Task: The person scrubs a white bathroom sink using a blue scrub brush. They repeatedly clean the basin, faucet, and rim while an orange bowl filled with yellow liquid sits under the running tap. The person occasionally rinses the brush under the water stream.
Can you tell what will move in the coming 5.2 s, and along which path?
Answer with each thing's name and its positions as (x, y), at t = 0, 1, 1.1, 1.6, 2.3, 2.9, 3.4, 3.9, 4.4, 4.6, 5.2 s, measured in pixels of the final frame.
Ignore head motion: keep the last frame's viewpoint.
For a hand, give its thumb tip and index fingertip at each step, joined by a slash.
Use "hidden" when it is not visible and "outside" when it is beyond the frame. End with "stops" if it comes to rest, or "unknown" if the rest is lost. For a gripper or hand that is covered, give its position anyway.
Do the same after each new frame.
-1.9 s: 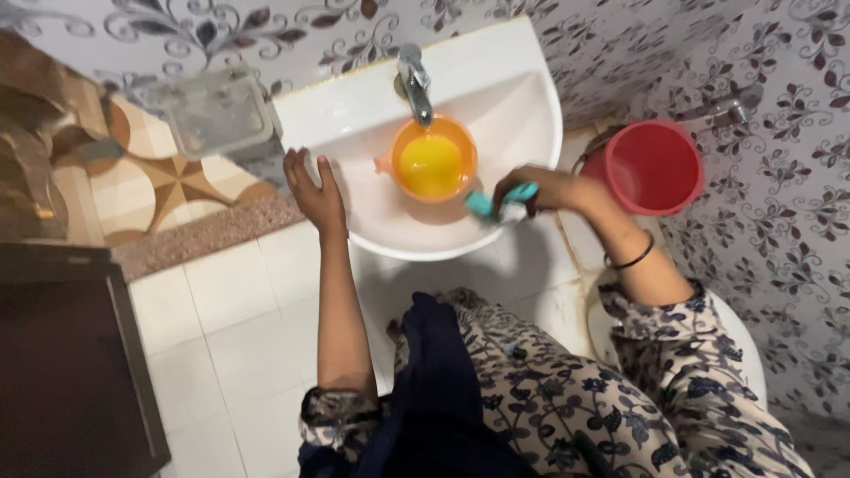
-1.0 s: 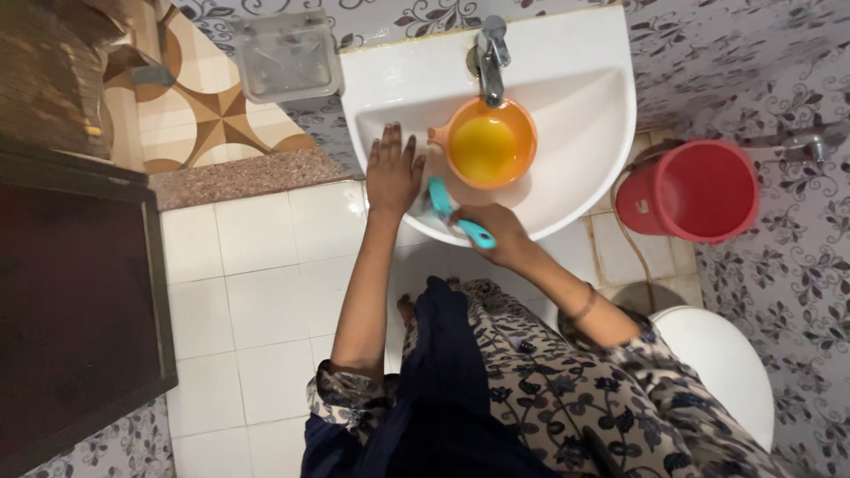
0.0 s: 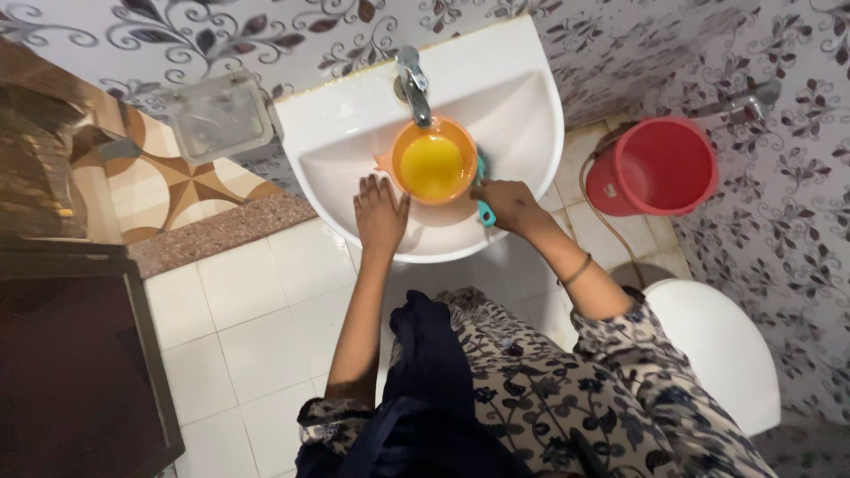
turquoise scrub brush: (483, 193) (510, 192) (510, 173) (492, 235) (431, 247) (454, 239) (497, 164) (504, 193) (469, 220) (444, 225) (412, 228)
left hand: (408, 198)/(383, 181) (410, 190)/(382, 177) (410, 190)/(382, 177) (413, 190)/(385, 178) (397, 191)/(382, 180) (390, 189)/(377, 177) (387, 185)/(357, 170) (386, 184)/(357, 170) (389, 184)/(362, 169) (389, 184)/(365, 169) (394, 185)/(373, 172)
right hand: (500, 216)/(481, 203) (512, 199)/(508, 195) (515, 192)/(509, 187) (506, 250)/(488, 240) (434, 256)/(420, 244) (472, 256)/(455, 249) (501, 181)/(497, 181) (514, 209)/(507, 209) (487, 230)/(464, 230) (462, 233)/(444, 230) (417, 243)/(401, 230)

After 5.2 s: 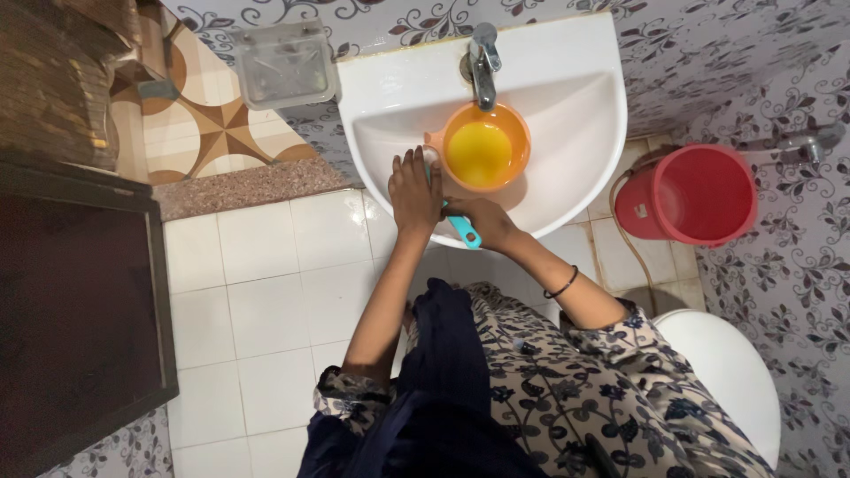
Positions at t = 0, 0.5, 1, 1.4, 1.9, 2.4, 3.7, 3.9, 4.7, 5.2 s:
turquoise scrub brush: (449, 212) (451, 217) (473, 217) (554, 183) (539, 200) (497, 220) (527, 196) (495, 210) (488, 205) (453, 200)
left hand: (437, 166)/(416, 148) (436, 167)/(421, 150) (428, 164)/(421, 155) (428, 159)/(422, 153) (424, 161)/(416, 157) (416, 161)/(419, 149) (421, 154)/(426, 141) (425, 158)/(429, 147) (413, 156)/(406, 148) (410, 153)/(393, 143)
right hand: (452, 228)/(438, 212) (456, 231)/(440, 208) (490, 235)/(470, 223) (563, 192)/(552, 190) (566, 217)/(540, 208) (512, 240)/(492, 227) (547, 215)/(529, 205) (522, 231)/(502, 224) (498, 214)/(484, 206) (447, 210)/(437, 200)

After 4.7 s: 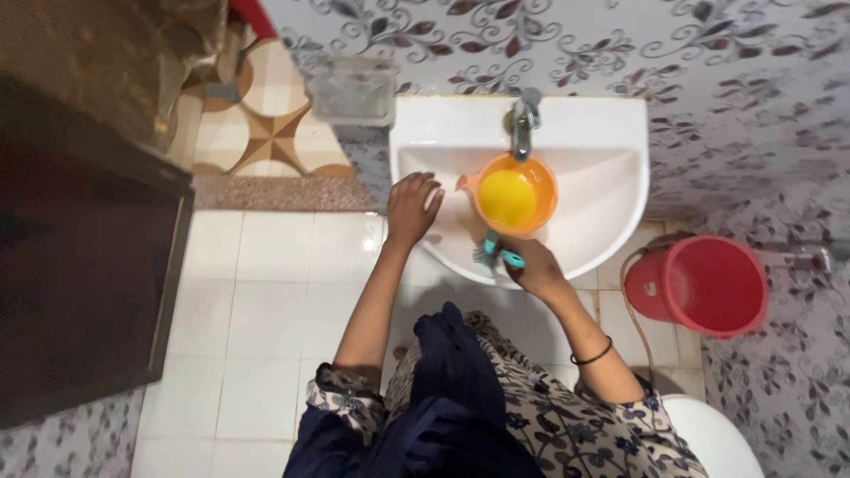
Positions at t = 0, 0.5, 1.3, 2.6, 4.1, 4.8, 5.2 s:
turquoise scrub brush: (501, 251) (468, 240) (475, 247) (547, 259) (571, 227) (522, 225) (599, 158)
left hand: (440, 193)/(435, 185) (438, 190)/(424, 178) (454, 207)/(442, 177) (458, 204)/(440, 188) (461, 206)/(446, 195) (456, 198)/(444, 189) (451, 194)/(442, 188)
right hand: (509, 262)/(497, 251) (461, 248)/(454, 237) (470, 247)/(456, 212) (554, 274)/(548, 271) (559, 258)/(556, 253) (519, 239)/(511, 234) (614, 183)/(595, 176)

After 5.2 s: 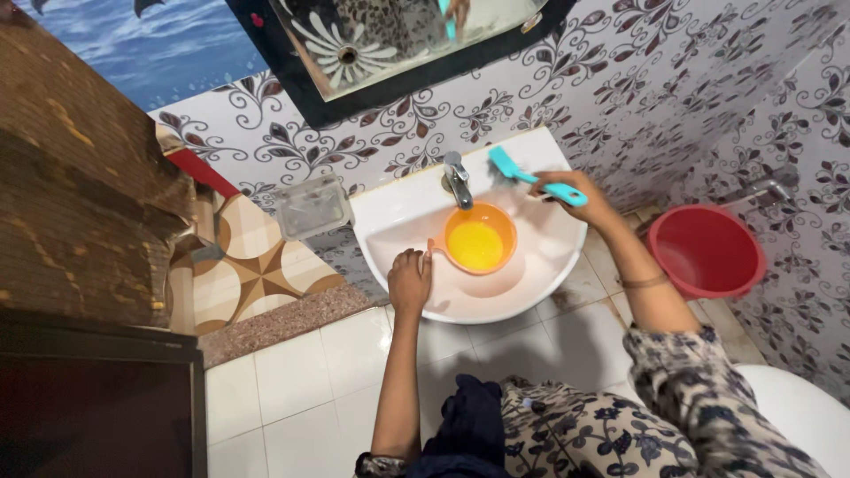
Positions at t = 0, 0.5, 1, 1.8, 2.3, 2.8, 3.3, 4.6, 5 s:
turquoise scrub brush: (534, 179) (547, 143) (545, 157) (509, 147) (508, 149) (555, 136) (564, 142) (511, 179) (499, 176)
right hand: (555, 193)/(538, 193) (567, 134)/(562, 126) (593, 149)/(577, 158) (533, 141)/(533, 132) (533, 154)/(533, 146) (551, 142)/(554, 136) (572, 143)/(577, 137) (531, 199)/(533, 177) (510, 195)/(507, 190)

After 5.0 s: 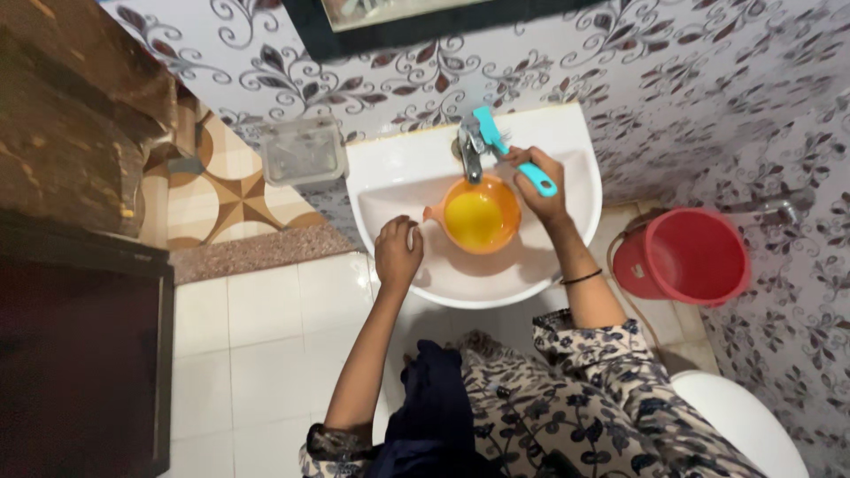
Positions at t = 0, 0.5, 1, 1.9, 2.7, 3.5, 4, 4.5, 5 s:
turquoise scrub brush: (513, 155) (526, 181) (512, 143) (531, 207) (490, 242) (430, 173) (442, 202) (431, 176) (385, 190)
left hand: (417, 233)/(414, 226) (420, 231)/(417, 223) (422, 227)/(418, 219) (417, 230)/(415, 223) (413, 228)/(413, 223) (408, 231)/(404, 217) (404, 227)/(405, 218) (385, 228)/(371, 211) (382, 225)/(363, 205)
right hand: (521, 179)/(518, 173) (522, 171)/(518, 174) (528, 170)/(526, 173) (527, 210)/(527, 210) (490, 260)/(489, 252) (400, 215)/(423, 206) (425, 209)/(426, 204) (403, 211)/(413, 205) (394, 218)/(393, 202)

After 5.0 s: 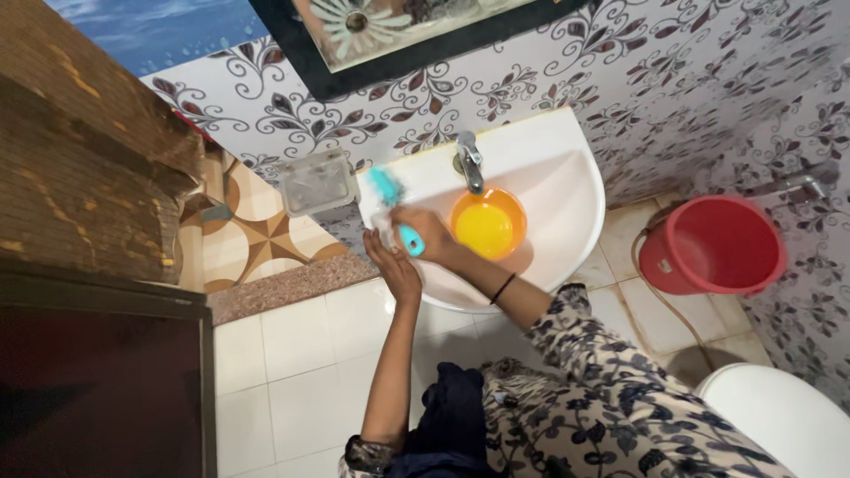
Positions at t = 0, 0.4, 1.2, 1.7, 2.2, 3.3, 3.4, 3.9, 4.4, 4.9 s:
turquoise scrub brush: (397, 212) (406, 210) (417, 237) (426, 243) (508, 253) (492, 295) (531, 285) (539, 262) (565, 220) (562, 212)
left hand: (398, 246)/(379, 229) (397, 246)/(380, 229) (394, 247)/(383, 230) (396, 248)/(381, 231) (396, 251)/(382, 232) (397, 255)/(386, 232) (396, 252)/(387, 230) (400, 242)/(390, 222) (399, 238)/(389, 220) (413, 234)/(400, 216)
right hand: (408, 237)/(406, 223) (416, 234)/(415, 220) (436, 252)/(431, 243) (439, 258)/(431, 251) (501, 254)/(501, 249) (488, 300)/(483, 292) (525, 305)/(525, 301) (528, 261)/(534, 260) (564, 216)/(556, 220) (564, 212)/(556, 215)

